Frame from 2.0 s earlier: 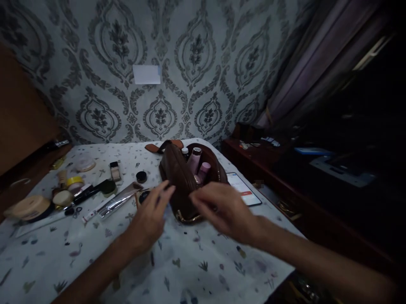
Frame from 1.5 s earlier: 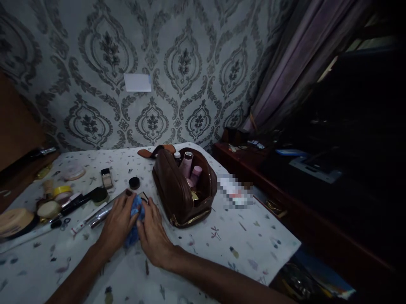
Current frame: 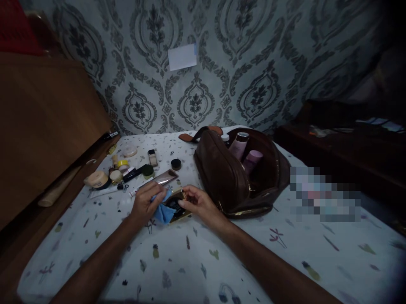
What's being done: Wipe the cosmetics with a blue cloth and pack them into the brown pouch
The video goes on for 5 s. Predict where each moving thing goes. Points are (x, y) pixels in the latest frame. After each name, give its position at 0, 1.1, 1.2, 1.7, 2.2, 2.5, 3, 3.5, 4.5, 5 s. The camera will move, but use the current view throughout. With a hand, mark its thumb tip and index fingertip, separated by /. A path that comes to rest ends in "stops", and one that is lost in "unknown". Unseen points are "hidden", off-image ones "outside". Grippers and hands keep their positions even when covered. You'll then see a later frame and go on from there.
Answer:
blue cloth: (164, 209) (160, 196) (158, 195) (155, 191) (156, 198) (151, 191) (164, 200) (159, 197) (180, 211) (180, 214)
square gold and black compact: (178, 205) (173, 192) (172, 193) (172, 196) (171, 191) (170, 194) (177, 188) (173, 194) (185, 187) (184, 188)
left hand: (165, 191)/(167, 197) (166, 192)/(164, 181) (163, 190)/(161, 180) (159, 186)/(161, 178) (160, 187)/(159, 178) (159, 183)/(157, 179) (165, 191)/(164, 177) (163, 188)/(163, 183) (178, 217)/(191, 209) (177, 213)/(187, 206)
right hand: (177, 201)/(177, 195) (186, 187)/(188, 190) (185, 188)/(189, 193) (178, 204)/(176, 185) (184, 191)/(182, 188) (179, 202)/(177, 182) (182, 195)/(183, 183) (176, 206)/(176, 187) (189, 190)/(183, 192) (196, 180)/(182, 189)

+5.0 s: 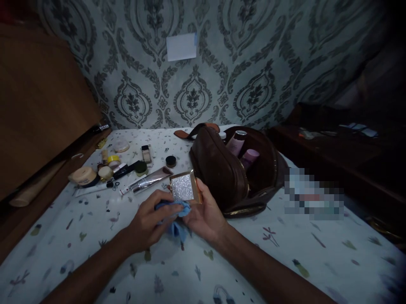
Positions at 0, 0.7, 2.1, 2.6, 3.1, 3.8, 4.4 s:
blue cloth: (176, 215) (170, 207) (151, 211) (153, 200) (164, 208) (164, 204) (169, 206)
square gold and black compact: (185, 188) (181, 188) (164, 207) (165, 197) (174, 191) (173, 193) (178, 199)
left hand: (173, 213)/(184, 206) (170, 207)/(178, 203) (151, 184)/(147, 195) (154, 166)/(149, 186) (157, 177)/(162, 179) (160, 187)/(165, 173) (168, 198)/(180, 184)
right hand: (193, 178)/(178, 187) (192, 180)/(180, 182) (174, 213)/(171, 211) (179, 214)/(176, 207) (184, 192)/(177, 189) (182, 189)/(173, 186) (181, 190)/(172, 192)

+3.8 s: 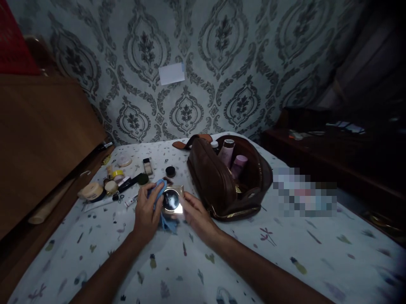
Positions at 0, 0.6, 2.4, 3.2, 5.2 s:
blue cloth: (164, 211) (169, 212) (198, 207) (222, 182) hidden
square gold and black compact: (172, 201) (176, 205) (214, 173) (257, 163) (239, 181)
left hand: (160, 196)/(164, 183) (168, 206)/(177, 192) (200, 166)/(189, 165) (229, 145)/(222, 144) (229, 200)/(247, 197)
right hand: (178, 196)/(172, 194) (178, 197)/(171, 200) (234, 166)/(194, 162) (263, 154)/(238, 151) (242, 168)/(235, 164)

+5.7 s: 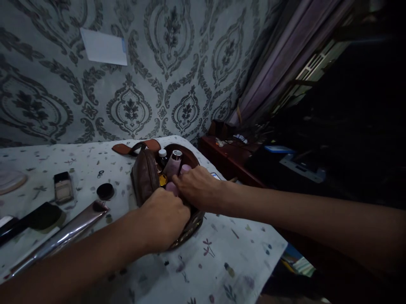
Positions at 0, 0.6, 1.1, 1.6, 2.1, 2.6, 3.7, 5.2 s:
blue cloth: hidden (160, 240) (160, 234) (167, 223) (168, 222) (168, 224) (158, 239) (196, 249)
square gold and black compact: hidden hidden (187, 207) (192, 194) (191, 192) (194, 196) hidden hidden
left hand: (175, 222)/(177, 224) (179, 208)/(181, 206) (193, 201)/(180, 195) (200, 196)/(186, 183) (198, 200)/(189, 179) (200, 204)/(190, 184) (185, 214)/(178, 200) (184, 192)/(175, 198)
right hand: (187, 190)/(181, 186) (190, 194)/(185, 187) (199, 191)/(183, 180) (210, 199)/(198, 197) (211, 201)/(201, 201) (211, 202)/(199, 200) (212, 210)/(200, 208) (213, 210)/(206, 216)

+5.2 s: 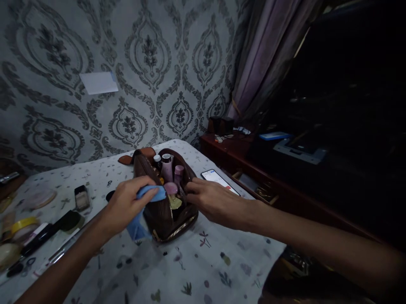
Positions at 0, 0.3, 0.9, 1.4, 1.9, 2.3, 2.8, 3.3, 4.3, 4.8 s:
blue cloth: (141, 215) (129, 250) (143, 227) (143, 227) (143, 227) (114, 268) (69, 262) (72, 265) (50, 278) outside
silver cosmetic tube: (71, 241) (71, 241) (71, 241) (71, 241) (71, 241) (71, 241) (71, 241) (90, 236) (88, 238) (86, 230)
left hand: (159, 187)/(158, 193) (134, 224)/(137, 222) (149, 184)/(156, 184) (141, 187)/(146, 185) (140, 202)/(145, 184) (120, 248)/(125, 243) (78, 239)/(75, 231) (80, 240)/(82, 235) (69, 240)/(77, 230) outside
right hand: (194, 201)/(191, 207) (175, 196)/(172, 199) (181, 199)/(179, 203) (193, 204)/(186, 212) (184, 222)/(166, 213) (163, 251)/(143, 255) (102, 249)/(90, 249) (106, 250)/(95, 242) (98, 262)/(88, 259) (104, 262)/(94, 260)

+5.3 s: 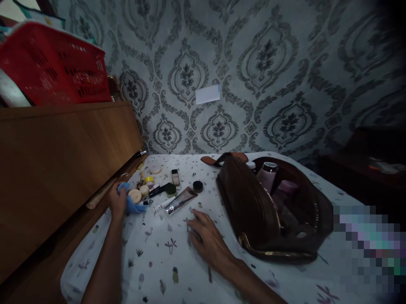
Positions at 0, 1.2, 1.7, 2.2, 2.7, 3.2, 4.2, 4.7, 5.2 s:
blue cloth: (130, 199) hidden hidden (162, 211) (175, 224) (203, 211) (191, 214) (201, 214) (191, 210)
cream jar with dark blue lid: hidden hidden hidden (152, 227) (173, 238) (201, 224) (191, 217) (205, 206) (201, 209)
right hand: (194, 234)/(187, 227) (188, 243)/(190, 240) (186, 243)/(189, 244) (182, 248)/(188, 242) (180, 259)/(180, 235) (194, 225)/(195, 212) (190, 226)/(190, 209) (212, 198)/(204, 203) (205, 204)/(204, 206)

